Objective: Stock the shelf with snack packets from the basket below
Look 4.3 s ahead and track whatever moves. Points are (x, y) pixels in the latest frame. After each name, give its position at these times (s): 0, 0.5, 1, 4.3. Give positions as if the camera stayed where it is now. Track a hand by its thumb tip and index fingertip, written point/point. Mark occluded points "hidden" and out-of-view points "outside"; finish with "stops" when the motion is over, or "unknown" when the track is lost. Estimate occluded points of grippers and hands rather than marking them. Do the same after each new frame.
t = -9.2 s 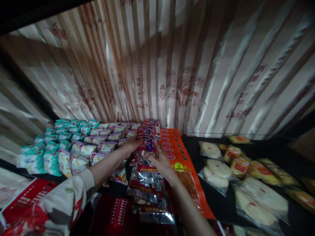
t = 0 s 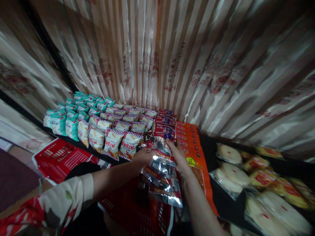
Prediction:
left hand: (157, 151)/(155, 153) (155, 151)/(153, 151) (156, 152)/(150, 144) unknown
right hand: (166, 139)/(170, 134) (169, 140)/(175, 135) (169, 149)/(170, 142) (172, 158)/(176, 154)

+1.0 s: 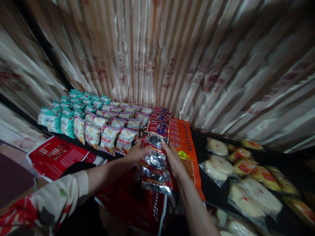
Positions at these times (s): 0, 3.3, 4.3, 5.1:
bunch of silver and red snack packets: (155, 163) (154, 164) (154, 171) (155, 168)
right hand: (163, 142)/(164, 136) (165, 151)/(170, 148) (151, 138)/(148, 133) (157, 131)/(167, 127)

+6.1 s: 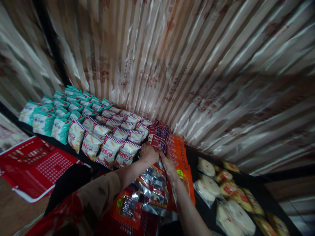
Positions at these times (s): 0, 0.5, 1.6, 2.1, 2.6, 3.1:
left hand: (155, 149)/(150, 145) (157, 150)/(149, 141) (159, 142)/(156, 136) stops
right hand: (159, 147)/(163, 144) (160, 148)/(161, 143) (164, 146)/(165, 142) (169, 138)/(170, 137) unknown

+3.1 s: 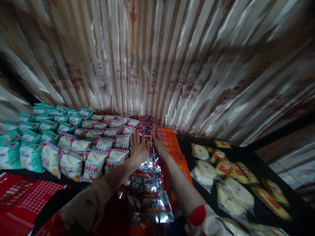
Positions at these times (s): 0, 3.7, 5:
dark red snack packet: (144, 136) (138, 147) (138, 147)
orange snack packet: (129, 219) (129, 219) (189, 200)
red and silver snack packet: hidden (125, 228) outside
left hand: (147, 143)/(143, 134) outside outside/(185, 211)
right hand: (152, 131)/(153, 128) outside (203, 200)/(197, 187)

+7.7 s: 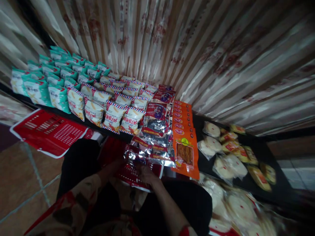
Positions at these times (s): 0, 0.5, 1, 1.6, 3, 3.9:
red and silver snack packet: (135, 158) (134, 162) (134, 165) (134, 179) (182, 187) (123, 216)

